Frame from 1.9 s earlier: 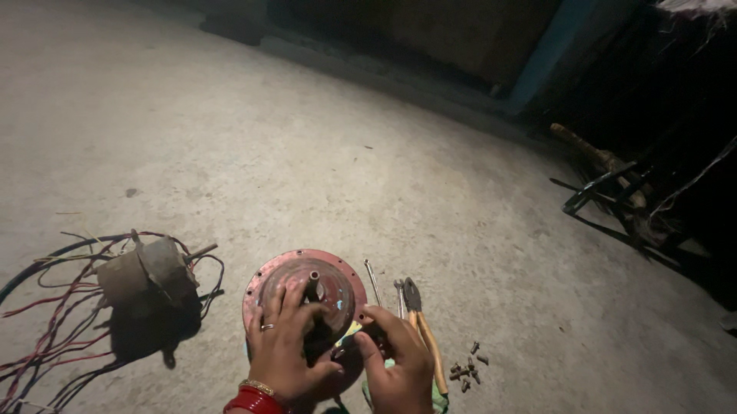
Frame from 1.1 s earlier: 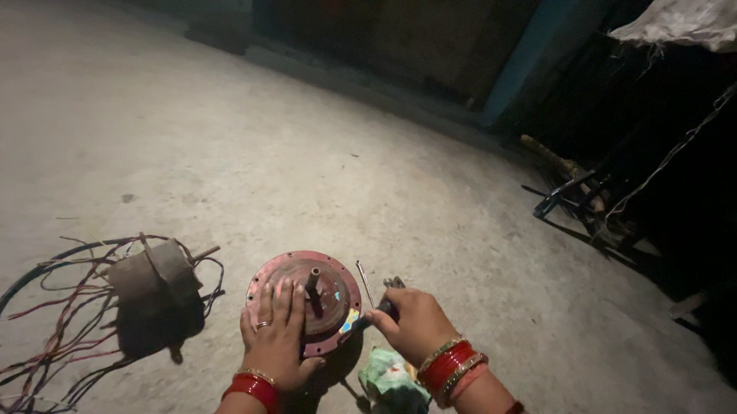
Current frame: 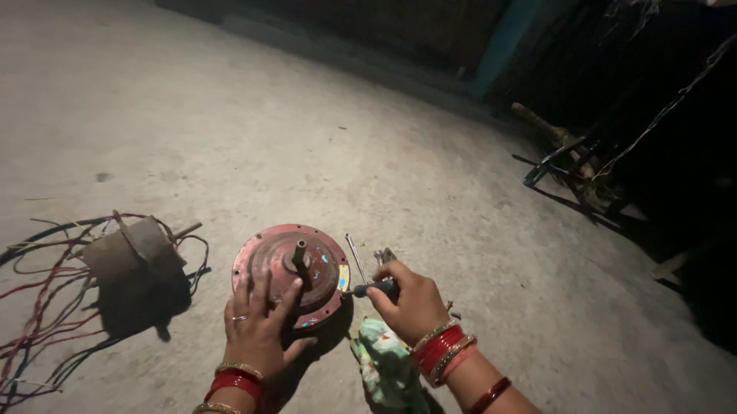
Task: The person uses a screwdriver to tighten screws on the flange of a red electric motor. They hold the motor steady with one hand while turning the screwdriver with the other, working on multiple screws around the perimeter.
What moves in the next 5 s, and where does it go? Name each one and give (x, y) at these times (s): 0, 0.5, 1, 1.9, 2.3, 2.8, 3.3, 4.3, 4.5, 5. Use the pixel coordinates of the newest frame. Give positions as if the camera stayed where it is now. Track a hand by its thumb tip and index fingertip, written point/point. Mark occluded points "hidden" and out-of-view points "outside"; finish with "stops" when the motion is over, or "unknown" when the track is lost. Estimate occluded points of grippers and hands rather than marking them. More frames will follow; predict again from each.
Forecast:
right hand: (371, 291)/(381, 278) (384, 293)/(387, 282) (380, 284)/(387, 264) (362, 286)/(381, 253) (361, 288)/(384, 251) (364, 288)/(388, 253) (369, 287)/(390, 250) (367, 287)/(395, 250) (364, 285)/(390, 253) (362, 287)/(389, 253)

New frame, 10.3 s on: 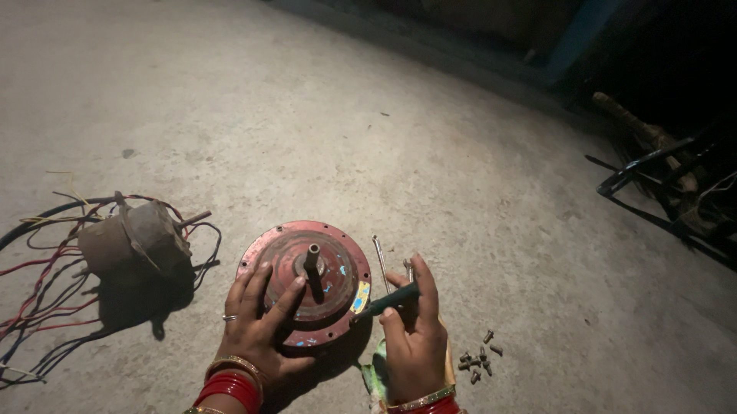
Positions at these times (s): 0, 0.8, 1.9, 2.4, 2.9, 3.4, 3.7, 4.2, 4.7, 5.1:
right hand: (390, 312)/(421, 259) (380, 305)/(410, 269) (370, 307)/(422, 261) (378, 308)/(420, 264) (380, 306)/(411, 268) (376, 310)/(445, 267) (387, 309)/(420, 267) (385, 308)/(412, 261) (382, 309)/(410, 265) (382, 309)/(416, 256)

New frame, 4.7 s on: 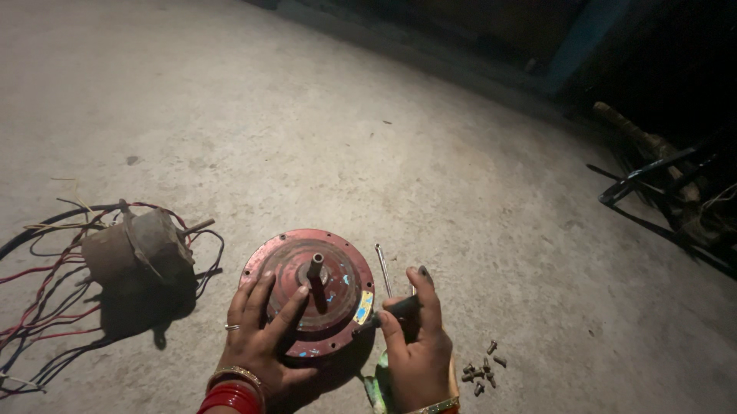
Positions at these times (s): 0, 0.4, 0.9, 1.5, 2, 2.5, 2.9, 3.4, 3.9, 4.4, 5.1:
right hand: (386, 319)/(415, 274) (386, 318)/(420, 265) (378, 322)/(423, 271) (386, 317)/(420, 269) (387, 316)/(424, 266) (387, 317)/(421, 271) (390, 315)/(429, 270) (380, 321)/(417, 273) (382, 314)/(409, 274) (379, 313)/(404, 273) (386, 319)/(435, 270)

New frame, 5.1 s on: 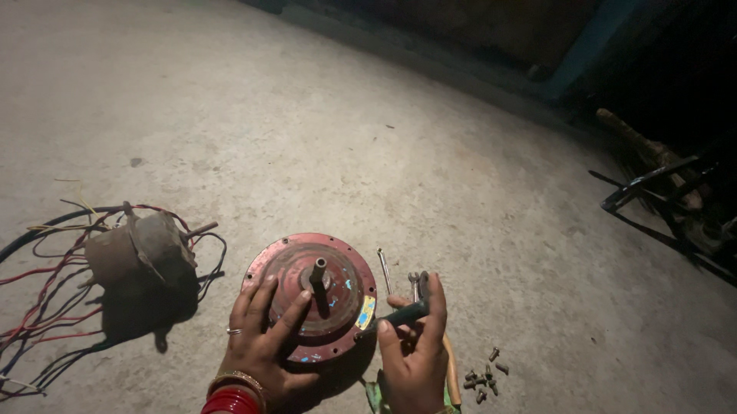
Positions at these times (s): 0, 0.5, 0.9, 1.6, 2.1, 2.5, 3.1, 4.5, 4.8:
right hand: (388, 325)/(438, 276) (394, 322)/(423, 272) (386, 322)/(413, 279) (395, 323)/(420, 274) (386, 323)/(415, 277) (381, 323)/(420, 280) (389, 322)/(409, 284) (387, 321)/(411, 284) (386, 320)/(413, 279)

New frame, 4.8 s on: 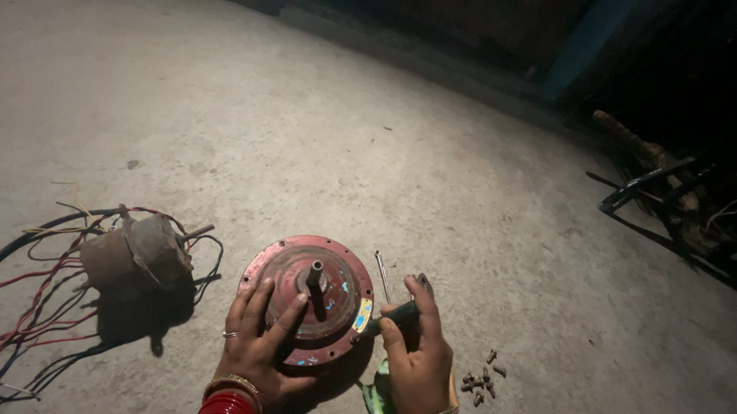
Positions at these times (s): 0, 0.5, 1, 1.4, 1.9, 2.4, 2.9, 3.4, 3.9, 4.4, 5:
dark green screwdriver: (391, 317) (392, 317) (390, 316) (389, 315) (394, 317) (388, 318) (397, 323) (410, 328) (412, 340) (390, 357) (390, 357)
right hand: (383, 321)/(411, 280) (379, 322)/(412, 284) (380, 322)/(412, 281) (385, 325)/(409, 281) (390, 320)/(416, 283) (375, 326)/(394, 293) (378, 321)/(413, 301) (406, 317)/(434, 298) (402, 346)/(419, 342) (432, 357)/(433, 352) (509, 380)/(518, 368)

